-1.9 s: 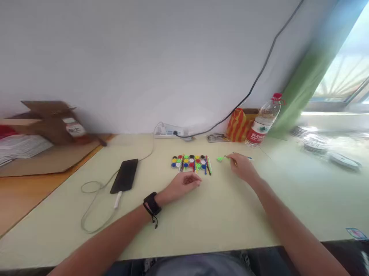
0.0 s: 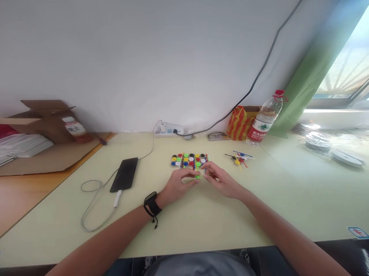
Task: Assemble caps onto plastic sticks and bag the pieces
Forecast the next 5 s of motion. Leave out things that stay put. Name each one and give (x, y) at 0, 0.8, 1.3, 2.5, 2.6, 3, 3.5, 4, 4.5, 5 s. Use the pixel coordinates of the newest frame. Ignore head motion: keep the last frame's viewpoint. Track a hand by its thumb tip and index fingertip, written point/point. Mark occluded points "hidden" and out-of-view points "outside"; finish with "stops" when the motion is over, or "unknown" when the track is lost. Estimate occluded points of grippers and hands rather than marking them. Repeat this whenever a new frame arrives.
green plastic stick with cap: (198, 178) (200, 174) (199, 174) (200, 174) (200, 174) (200, 174) (201, 173) (201, 175) (218, 171) (229, 169)
right hand: (205, 176)/(202, 172) (208, 170)/(205, 167) (208, 171)/(221, 187) (206, 174)/(210, 177) (204, 177)/(206, 175) (205, 176)/(205, 156) (205, 175)/(207, 176) (203, 179)/(209, 185) (227, 164)/(229, 170) (227, 162)/(236, 149)

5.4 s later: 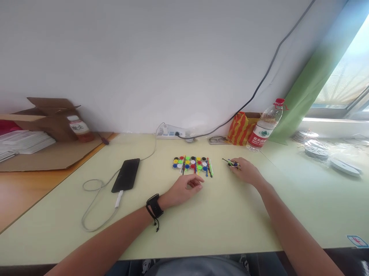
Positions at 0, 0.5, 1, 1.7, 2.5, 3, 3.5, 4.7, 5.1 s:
blue plastic stick with cap: (243, 157) (243, 157) (243, 157) (243, 157) (243, 157) (243, 157) (243, 157) (243, 157) (236, 155)
clear plastic bag: hidden hidden (189, 138) (199, 133) (197, 138) (198, 153) (198, 155) (195, 144) (194, 149)
left hand: (203, 187)/(204, 185) (196, 168)/(200, 163) (187, 134)/(187, 135) (188, 133)/(187, 125) (191, 145)/(190, 143) (200, 153)/(192, 159) (202, 149)/(199, 154) (195, 155)/(196, 134) (193, 158)/(194, 141)
right hand: (232, 166)/(230, 162) (230, 166)/(226, 163) (224, 130)/(227, 131) (214, 133)/(211, 132) (207, 141)/(206, 139) (208, 158)/(198, 154) (208, 160)/(192, 153) (225, 152)/(228, 153) (235, 155)/(236, 156)

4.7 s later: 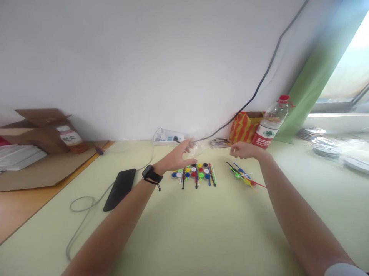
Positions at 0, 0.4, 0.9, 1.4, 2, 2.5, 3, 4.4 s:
green plastic stick with cap: (238, 176) (238, 176) (238, 176) (238, 176) (238, 176) (238, 176) (238, 176) (232, 156)
blue plastic stick with cap: (241, 170) (245, 165) (217, 137) hidden hidden hidden hidden (193, 169)
black plastic stick with cap: (235, 169) (235, 169) (235, 169) (235, 169) (236, 169) (222, 136) (203, 154) hidden
white plastic stick with cap: (244, 175) (244, 175) (244, 175) (244, 175) (244, 175) (244, 175) (244, 175) (238, 156)
yellow plastic stick with cap: (247, 181) (247, 181) (247, 181) (247, 181) (247, 181) (247, 181) (247, 181) (234, 166)
clear plastic bag: (196, 150) (195, 156) (195, 160) stops
left hand: (197, 162)/(197, 139) (194, 166)/(195, 146) (198, 165)/(202, 149) (197, 162)/(202, 151) (195, 159)/(201, 152) (196, 158)/(203, 153) (202, 156)/(208, 150) (198, 159)/(199, 160)
right hand: (229, 157)/(232, 157) (240, 160)/(241, 160) (224, 130)/(225, 130) (227, 155)/(227, 156) (233, 162)/(231, 161) (229, 127)/(229, 125) (209, 145)/(210, 145) (232, 152)/(235, 153)

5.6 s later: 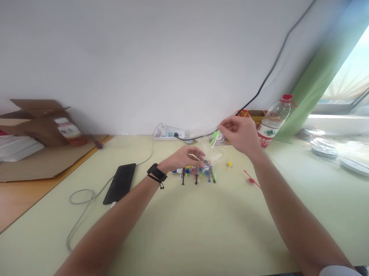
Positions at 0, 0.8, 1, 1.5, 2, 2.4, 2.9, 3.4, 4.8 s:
green plastic stick with cap: (214, 138) (216, 143) (217, 140) (215, 139) (211, 144) (214, 147) (220, 158) (221, 155) (201, 175)
blue plastic stick with cap: hidden hidden hidden hidden hidden (207, 177) (208, 188) (210, 185) hidden
black plastic stick with cap: hidden hidden hidden hidden hidden (204, 173) (205, 185) (206, 183) (206, 179)
white plastic stick with cap: (220, 137) (227, 146) (228, 143) (218, 141) (216, 147) (221, 150) (230, 160) (230, 156) (209, 179)
clear plastic bag: (206, 162) (204, 169) (204, 169) (206, 168) (207, 168) (206, 171) (207, 177) stops
left hand: (206, 167)/(205, 159) (208, 169)/(211, 166) (207, 169)/(211, 164) (209, 169)/(211, 163) (209, 167)/(211, 165) (212, 159)/(216, 163) (211, 161)/(213, 158) (208, 162)/(214, 158) (208, 167)/(205, 170)
right hand: (218, 127)/(220, 129) (222, 133)/(227, 136) (223, 129)/(227, 133) (215, 131)/(218, 134) (213, 138)/(214, 140) (219, 143)/(219, 145) (226, 152)/(226, 156) (228, 147)/(229, 151) (209, 151)/(214, 157)

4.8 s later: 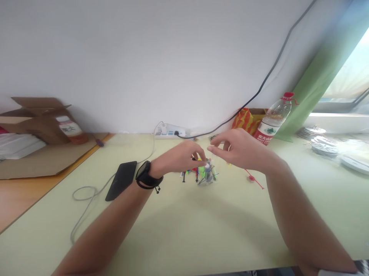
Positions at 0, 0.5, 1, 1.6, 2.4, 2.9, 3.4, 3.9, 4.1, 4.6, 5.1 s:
green plastic stick with cap: (202, 172) (202, 171) (209, 170) (200, 179) (200, 186) (196, 182) (192, 178) (199, 179) (199, 183) (200, 184) (201, 187)
blue plastic stick with cap: hidden hidden (220, 175) (208, 189) (209, 194) (207, 187) (205, 181) (210, 183) (210, 187) (212, 190) (213, 189)
white plastic stick with cap: (210, 176) (210, 175) (209, 178) (207, 182) (209, 187) (205, 182) (202, 177) (207, 179) (208, 183) (210, 184) (211, 185)
clear plastic bag: (206, 172) (207, 172) (213, 169) (204, 179) (205, 184) (206, 180) (201, 175) (205, 178) (205, 181) stops
left hand: (209, 164)/(205, 167) (205, 159)/(206, 164) (198, 144)/(194, 128) (212, 196)/(210, 186) (212, 199)/(211, 185) unknown
right hand: (210, 148)/(214, 154) (213, 163)/(209, 159) (223, 159)/(222, 163) (213, 174)/(210, 174) (222, 188)/(217, 188) (218, 171)/(214, 159) (214, 187)/(221, 194) (215, 183)/(214, 186) (216, 186)/(213, 182) (217, 179)/(213, 178) (217, 180)/(212, 180)

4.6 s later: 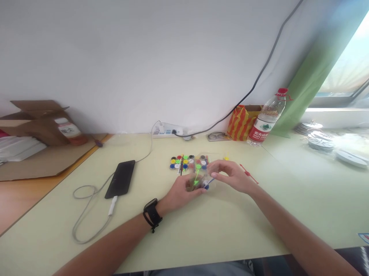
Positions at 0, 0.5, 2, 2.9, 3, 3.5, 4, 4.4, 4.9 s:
green plastic stick with cap: (196, 181) (196, 184) (196, 180) (189, 182) (190, 181) (189, 179) (181, 173) (183, 174) (192, 185)
blue plastic stick with cap: (207, 186) (208, 185) (203, 188) (201, 185) (201, 185) (200, 184) (194, 177) (196, 178) (202, 185)
yellow plastic stick with cap: (226, 159) (226, 159) (238, 146) (197, 178) (197, 179) (192, 175) (183, 168) (185, 170) (196, 181)
clear plastic bag: (201, 178) (201, 178) (202, 177) (198, 176) (197, 176) (196, 172) (191, 171) (194, 173) (201, 177)
left hand: (208, 191)/(206, 186) (208, 196)/(208, 181) (207, 193)/(203, 180) (202, 184)/(200, 178) (202, 184)/(201, 177) (201, 180)/(200, 176) (195, 172)/(192, 169) (197, 174)/(194, 172) (206, 190)/(204, 179)
right hand: (212, 176)/(208, 175) (211, 176)/(206, 177) (251, 150)/(247, 148) (207, 161)/(204, 165) (203, 164)/(204, 171) (215, 161)/(215, 164) (206, 184)/(209, 191) (206, 180)/(208, 185) (244, 171)/(245, 170)

